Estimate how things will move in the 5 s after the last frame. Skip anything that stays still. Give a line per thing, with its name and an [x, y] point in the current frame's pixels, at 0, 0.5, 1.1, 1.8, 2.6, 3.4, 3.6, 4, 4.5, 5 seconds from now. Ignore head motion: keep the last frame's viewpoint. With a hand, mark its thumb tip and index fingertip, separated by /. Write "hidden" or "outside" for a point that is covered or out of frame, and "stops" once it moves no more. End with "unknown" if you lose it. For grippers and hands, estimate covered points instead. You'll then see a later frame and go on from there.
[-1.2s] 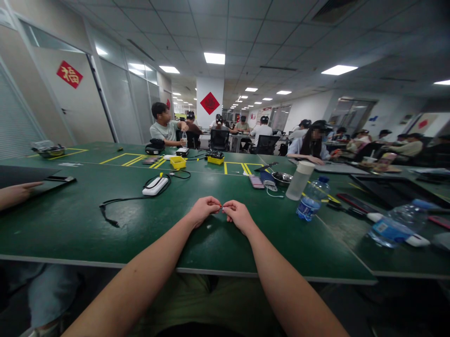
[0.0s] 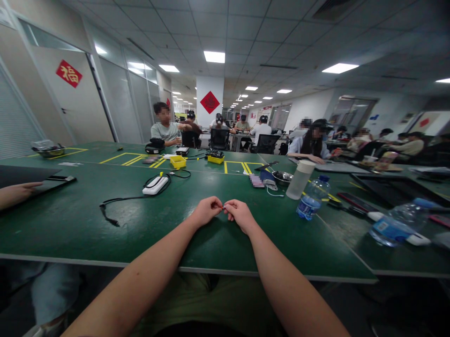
small silver earbud: [223, 208] [224, 207] [219, 207] [213, 204] [207, 200] [219, 211] [223, 215] stops
small red ear tip: hidden hidden hidden hidden hidden hidden [147, 211] [172, 207] [222, 218] [224, 213]
left hand: [222, 210]/[222, 208] [223, 211]/[224, 208] [224, 212]/[226, 208] [217, 203]/[217, 199] [211, 201]/[210, 202] [154, 202]/[153, 204] [142, 199]/[141, 204] [178, 196]/[177, 205] [222, 211]/[226, 211] [220, 217]/[221, 216]
right hand: [226, 206]/[225, 206] [227, 206]/[224, 207] [227, 205]/[226, 209] [226, 205]/[224, 210] [224, 207]/[223, 212] [222, 210]/[222, 215] [222, 210]/[222, 215] [222, 211]/[222, 215] [233, 208]/[229, 207] [228, 213]/[225, 212]

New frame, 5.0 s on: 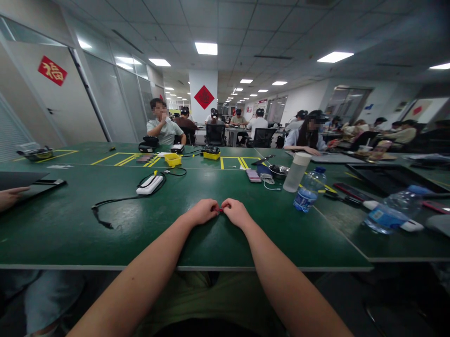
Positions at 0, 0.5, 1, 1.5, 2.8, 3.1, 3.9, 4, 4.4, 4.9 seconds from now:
left hand: [217, 214]/[218, 213] [212, 209]/[215, 208] [221, 207]/[223, 206] [222, 204]/[221, 207] [219, 205]/[221, 199] stops

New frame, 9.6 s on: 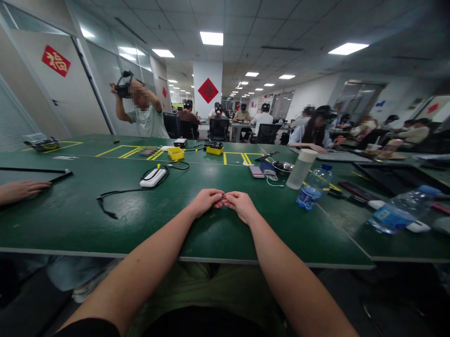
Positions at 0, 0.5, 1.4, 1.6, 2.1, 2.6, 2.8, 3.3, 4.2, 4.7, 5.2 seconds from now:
small red ear tip: [225, 199] [225, 199] hidden hidden hidden hidden hidden hidden hidden hidden [138, 197]
left hand: [223, 195]/[225, 194] [223, 199]/[222, 195] [222, 199]/[221, 195] [222, 199]/[221, 194] [222, 197]/[223, 194] [222, 196]/[224, 194] [223, 196]/[224, 194] [223, 193]/[223, 196] [214, 198]/[213, 198] [170, 192]/[166, 192] [141, 187]/[137, 198]

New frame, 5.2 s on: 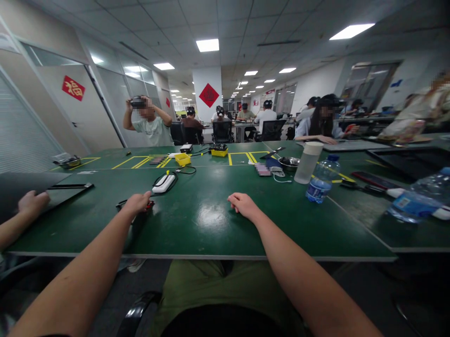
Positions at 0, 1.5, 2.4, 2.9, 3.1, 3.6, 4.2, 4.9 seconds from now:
left hand: [153, 193]/[151, 204] [230, 206]/[234, 202] [226, 202]/[230, 199] [229, 201]/[233, 197] [228, 199]/[231, 196] stops
right hand: [229, 198]/[228, 203] [234, 206]/[236, 206] [239, 198]/[240, 202] [244, 214]/[243, 213] [236, 205]/[233, 205] [230, 196]/[232, 194] stops

